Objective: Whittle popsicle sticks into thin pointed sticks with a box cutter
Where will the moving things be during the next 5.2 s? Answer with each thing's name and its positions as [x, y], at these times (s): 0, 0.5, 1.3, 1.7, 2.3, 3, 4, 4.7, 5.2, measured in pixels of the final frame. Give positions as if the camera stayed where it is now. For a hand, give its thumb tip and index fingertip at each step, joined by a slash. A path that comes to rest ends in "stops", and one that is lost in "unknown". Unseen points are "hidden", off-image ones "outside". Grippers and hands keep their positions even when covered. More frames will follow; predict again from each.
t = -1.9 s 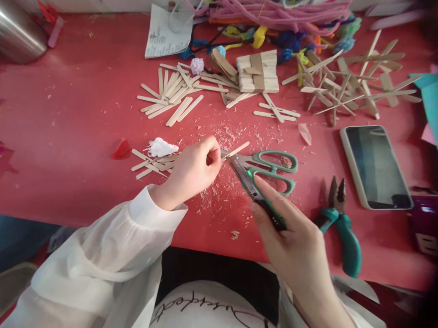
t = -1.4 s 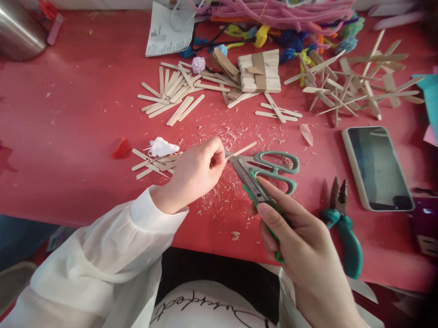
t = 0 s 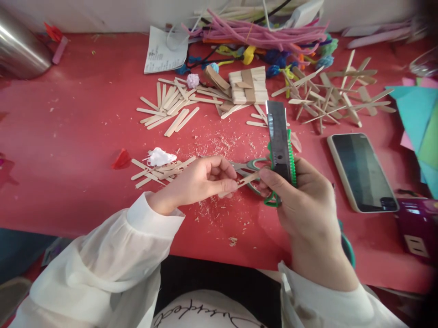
green box cutter: [281, 153] [274, 160] [264, 189] [265, 191] [267, 193] [265, 194] [262, 198] [261, 201] [271, 202]
notched popsicle stick: [241, 183] [233, 175] [228, 155] [228, 157] stops
left hand: [240, 182]/[234, 182] [234, 174]/[238, 188] [223, 161]/[229, 173] [224, 163]/[230, 174] [224, 164]/[226, 175] [225, 166]/[232, 179] [230, 167]/[224, 185] [229, 163]/[223, 184] [228, 164]/[228, 175]
right hand: [261, 169]/[268, 167] [261, 175]/[268, 162] [263, 202]/[262, 182] unknown

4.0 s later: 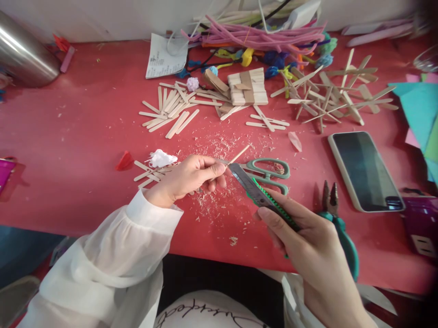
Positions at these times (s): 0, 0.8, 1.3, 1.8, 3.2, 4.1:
green box cutter: [261, 198] [261, 201] [270, 201] [269, 192] [270, 186] [251, 192]
notched popsicle stick: [231, 161] [230, 160] [229, 159] [224, 153] stops
left hand: [229, 167]/[223, 185] [228, 163]/[222, 184] [227, 164]/[227, 175] [225, 162]/[225, 167] [218, 155]/[216, 162] [216, 157]/[217, 163]
right hand: [261, 210]/[260, 192] [261, 211]/[257, 196] [271, 213]/[270, 187] [270, 209]/[273, 181] [268, 201]/[273, 172] [253, 202]/[253, 182]

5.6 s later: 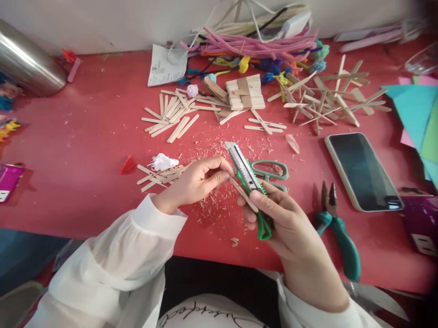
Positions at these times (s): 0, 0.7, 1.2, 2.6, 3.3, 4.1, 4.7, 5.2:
green box cutter: [250, 184] [251, 175] [280, 175] [255, 199] [249, 198] [252, 196] [243, 196] [243, 196]
notched popsicle stick: [242, 192] [231, 173] [232, 172] [232, 163] [232, 162] [231, 162] stops
left hand: [231, 173]/[232, 179] [234, 177]/[229, 185] [225, 177]/[223, 185] [220, 170]/[222, 176] [222, 169]/[221, 176] [221, 168]/[219, 174] stops
right hand: [249, 191]/[244, 193] [240, 188]/[246, 176] [264, 189]/[277, 171] [257, 208]/[255, 192] [251, 207]/[249, 189] [251, 208]/[253, 188] [245, 204]/[241, 188] [245, 203]/[242, 187]

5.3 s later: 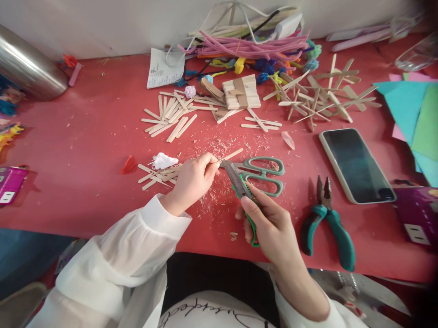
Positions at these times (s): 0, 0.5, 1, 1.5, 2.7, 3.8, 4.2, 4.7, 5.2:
green box cutter: [242, 191] [242, 191] [241, 190] [243, 190] [245, 193] [247, 196] [248, 191] [248, 190] [250, 195]
right hand: [243, 197]/[241, 183] [243, 200]/[244, 182] [241, 202]/[243, 184] [243, 201]/[245, 182] [244, 205]/[244, 184] [249, 204]/[246, 183] [246, 202]/[246, 182] [246, 202]/[247, 182] [253, 203]/[250, 183]

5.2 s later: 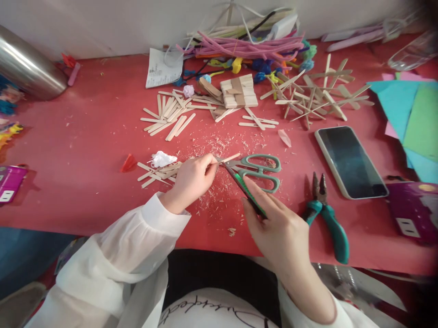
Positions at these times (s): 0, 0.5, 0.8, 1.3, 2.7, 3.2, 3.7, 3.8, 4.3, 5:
green box cutter: [246, 190] [245, 186] [254, 182] [278, 146] [276, 145] [272, 155] [272, 155] hidden hidden hidden
notched popsicle stick: [225, 160] [227, 157] [220, 151] [214, 154] [215, 149] [216, 154] [213, 151] [213, 151] [223, 151] [224, 147]
joined popsicle stick assembly: [257, 122] [257, 122] [257, 122] [257, 122] [257, 122] [246, 119] [239, 145] [235, 150] [246, 162] [251, 149]
left hand: [215, 165]/[214, 171] [217, 163]/[215, 169] [213, 158]/[212, 166] [210, 153]/[208, 158] [219, 141]/[215, 152] [220, 146]/[217, 156] [218, 144]/[216, 156] [220, 142]/[216, 154] [230, 145]/[225, 153] [228, 151]/[225, 155]
right hand: [250, 199]/[247, 179] [246, 193]/[246, 178] [255, 191]/[253, 175] [274, 164]/[275, 146] [263, 141]/[263, 134] [246, 120]/[247, 115] [239, 145]/[236, 140] [233, 153]/[230, 147] [235, 160]/[231, 155] [249, 148]/[243, 144]

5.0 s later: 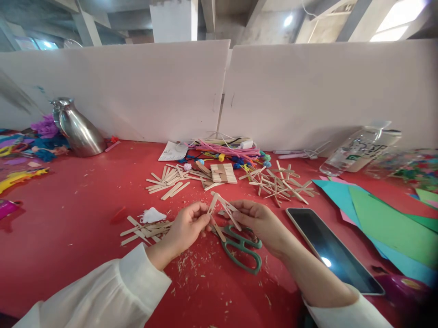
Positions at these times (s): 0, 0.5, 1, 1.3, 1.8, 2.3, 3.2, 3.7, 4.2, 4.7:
notched popsicle stick: [211, 210] [215, 214] [215, 214] [215, 221] [214, 215] [212, 206] [215, 209] [219, 215] [216, 215] [217, 203]
joined popsicle stick assembly: [228, 211] [227, 199] [228, 204] [226, 206] [225, 206] [212, 209] [212, 212] [214, 216] [210, 218] [215, 209]
left hand: [214, 213]/[211, 217] [213, 217]/[216, 222] [211, 217]/[212, 223] [210, 227]/[217, 229] [212, 216]/[214, 223] [210, 210]/[208, 214] [215, 215]/[211, 218] [215, 219]/[211, 224] [212, 217]/[208, 225] [212, 212]/[212, 209]
right hand: [229, 212]/[226, 210] [233, 207]/[229, 199] [233, 211]/[229, 204] [233, 217]/[230, 213] [229, 212]/[230, 215] [223, 214]/[222, 220] [222, 221]/[224, 230] [219, 225]/[221, 232] [216, 226]/[217, 233] [219, 218]/[222, 228]

